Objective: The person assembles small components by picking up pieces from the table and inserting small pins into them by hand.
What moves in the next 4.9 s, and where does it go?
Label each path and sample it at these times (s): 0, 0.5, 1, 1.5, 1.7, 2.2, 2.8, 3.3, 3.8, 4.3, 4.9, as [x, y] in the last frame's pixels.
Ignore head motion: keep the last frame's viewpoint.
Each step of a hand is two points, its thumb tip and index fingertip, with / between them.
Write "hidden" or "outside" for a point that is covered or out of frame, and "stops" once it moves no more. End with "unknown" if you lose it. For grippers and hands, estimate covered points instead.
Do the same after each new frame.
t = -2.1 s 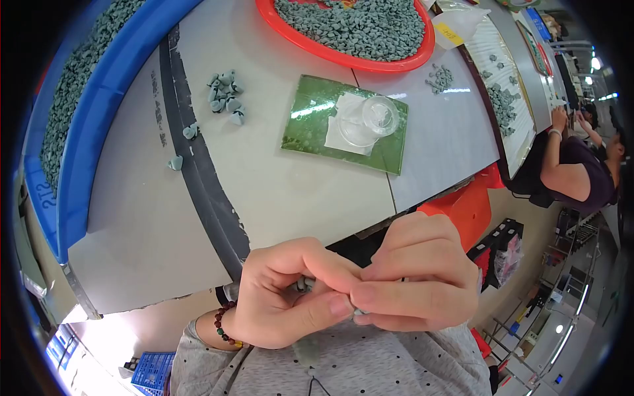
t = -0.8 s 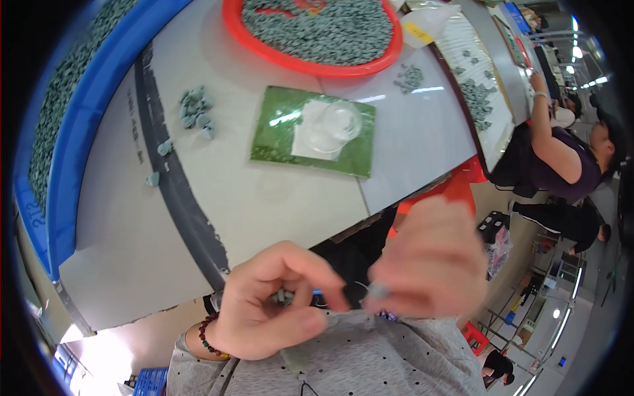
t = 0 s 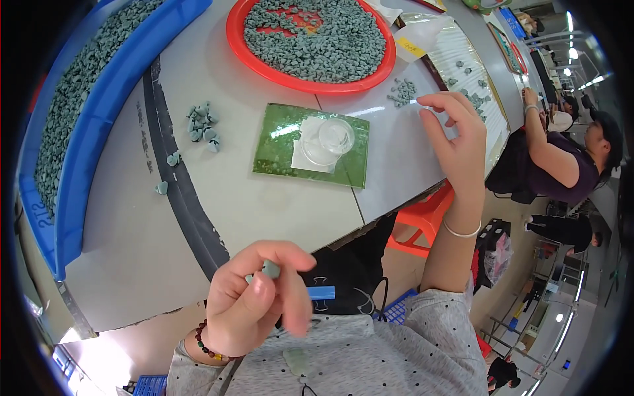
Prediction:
gray-green stone cluster: [270, 268] [281, 298] hidden hidden hidden hidden [316, 308] [324, 317] hidden hidden hidden
left hand: [255, 273]/[299, 284] [272, 299]/[300, 303] [303, 295]/[318, 286] [340, 313]/[335, 298] [348, 321]/[329, 306] [344, 327]/[323, 307] [341, 329]/[334, 317] [344, 341]/[339, 329] [319, 320]/[302, 309] [255, 282]/[258, 251] [223, 285]/[252, 267]
right hand: [430, 111]/[430, 100] [418, 105]/[420, 96] [400, 205]/[409, 198] [347, 295]/[347, 299] [351, 296]/[351, 301] [351, 305]/[348, 301] [347, 313]/[348, 313] [347, 327]/[350, 324] [326, 315]/[337, 315] [309, 301]/[328, 305] [347, 280]/[367, 292]

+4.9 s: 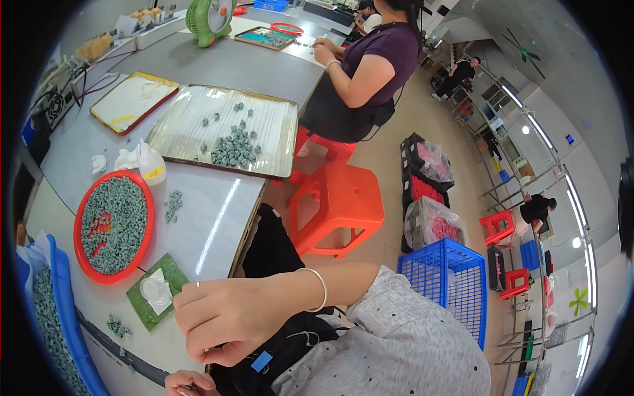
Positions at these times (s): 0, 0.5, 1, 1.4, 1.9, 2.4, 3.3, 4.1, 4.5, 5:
gray-green stone cluster: hidden [220, 379] [238, 390] outside outside outside [228, 392] [219, 393] [202, 387] [220, 376]
left hand: [178, 390]/[186, 374] [222, 375]/[230, 366] [247, 358]/[244, 354] [266, 391]/[267, 385] outside outside/[218, 390] outside/[226, 383] outside/[217, 385] outside/[199, 378] [236, 391]/[207, 365]
right hand: [207, 351]/[214, 351] outside outside outside [264, 384]/[266, 381] [209, 297]/[216, 300] [223, 250]/[216, 255] [175, 264]/[164, 270] [181, 280]/[168, 286] [228, 370]/[211, 365]

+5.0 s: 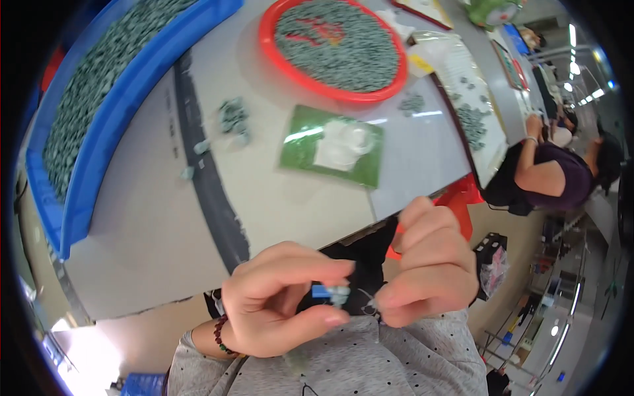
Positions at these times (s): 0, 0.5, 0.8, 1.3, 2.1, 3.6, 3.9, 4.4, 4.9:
gray-green stone cluster: [339, 295] [286, 274] [305, 278] [344, 288] [341, 286] hidden hidden hidden hidden
left hand: [343, 323]/[331, 271] [268, 267]/[254, 233] [281, 295]/[274, 261] [341, 312]/[321, 279] [344, 299]/[334, 281] [302, 272]/[323, 283] [295, 276]/[304, 276] [291, 274]/[299, 256] [314, 286]/[302, 290]
right hand: [370, 299]/[379, 286] [341, 301]/[361, 304] [359, 307]/[357, 300] [356, 287]/[364, 280] [366, 283]/[364, 284] [407, 114]/[408, 109] [408, 144]/[413, 139] [336, 280]/[346, 283] [337, 292]/[350, 295]

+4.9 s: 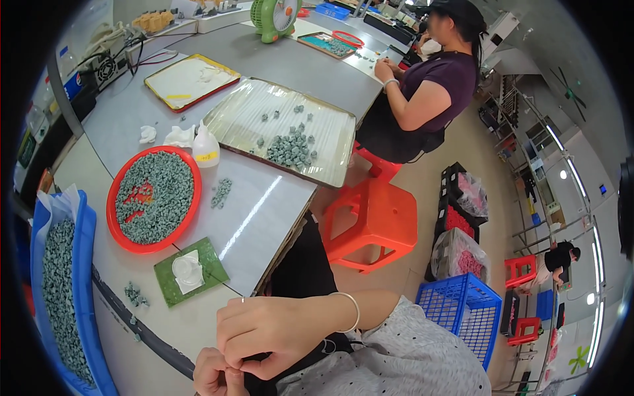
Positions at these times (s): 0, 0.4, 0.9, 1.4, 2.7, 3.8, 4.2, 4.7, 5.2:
gray-green stone cluster: hidden hidden [234, 363] hidden [212, 364] [244, 366] [242, 376] [238, 374] hidden
left hand: [233, 364]/[238, 368] [266, 363]/[256, 362] [251, 363]/[249, 361] [235, 362]/[245, 350] [214, 371]/[205, 365] [246, 370]/[233, 371] [244, 373]/[231, 379] [247, 378]/[213, 376] [235, 377]/[208, 378]
right hand: [247, 362]/[247, 362] [262, 355]/[254, 355] [258, 347]/[243, 344] [219, 258]/[209, 260] [229, 342]/[232, 336] [245, 360]/[235, 360] [243, 366]/[225, 363] [243, 369]/[232, 363] [247, 364]/[237, 367]

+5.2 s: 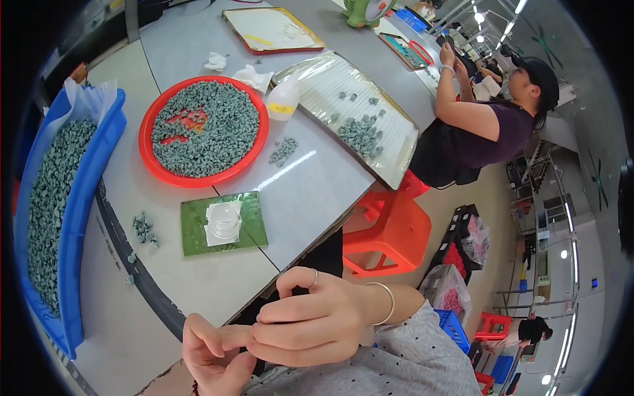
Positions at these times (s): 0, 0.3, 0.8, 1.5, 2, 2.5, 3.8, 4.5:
bunch of gray-green stone clusters: [144, 229] [144, 229] [144, 229] hidden hidden hidden [238, 340] [230, 340]
left hand: [246, 349]/[209, 342] [249, 350]/[210, 345] [242, 349]/[210, 319] [165, 232]/[153, 217] [153, 233]/[141, 240] [99, 203]/[107, 239] [221, 303]/[230, 322] [218, 303]/[222, 330]
right hand: [272, 338]/[262, 339] [273, 340]/[266, 342] [342, 225]/[347, 217] [394, 157]/[387, 155] [384, 189]/[378, 194] [361, 211]/[353, 215] [289, 151]/[279, 140] [203, 153]/[196, 134]

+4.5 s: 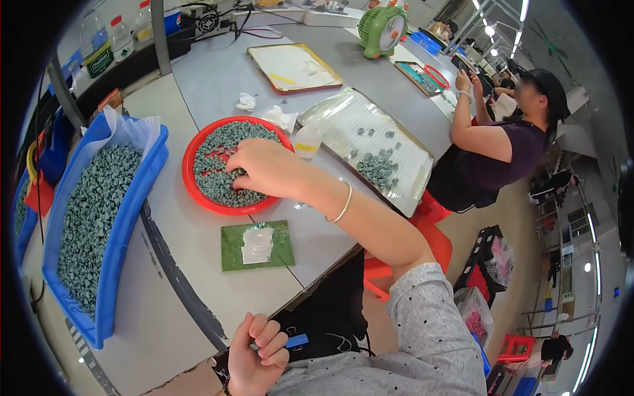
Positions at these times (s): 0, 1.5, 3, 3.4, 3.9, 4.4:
left hand: [248, 314]/[249, 336] [253, 312]/[255, 335] [252, 312]/[254, 337] [248, 313]/[249, 335] [244, 314]/[241, 335] [242, 314]/[235, 332]
right hand: [239, 186]/[232, 169] [332, 167]/[321, 162] [338, 180]/[322, 165] [314, 193]/[300, 174] [237, 180]/[238, 174] [246, 173]/[246, 170]

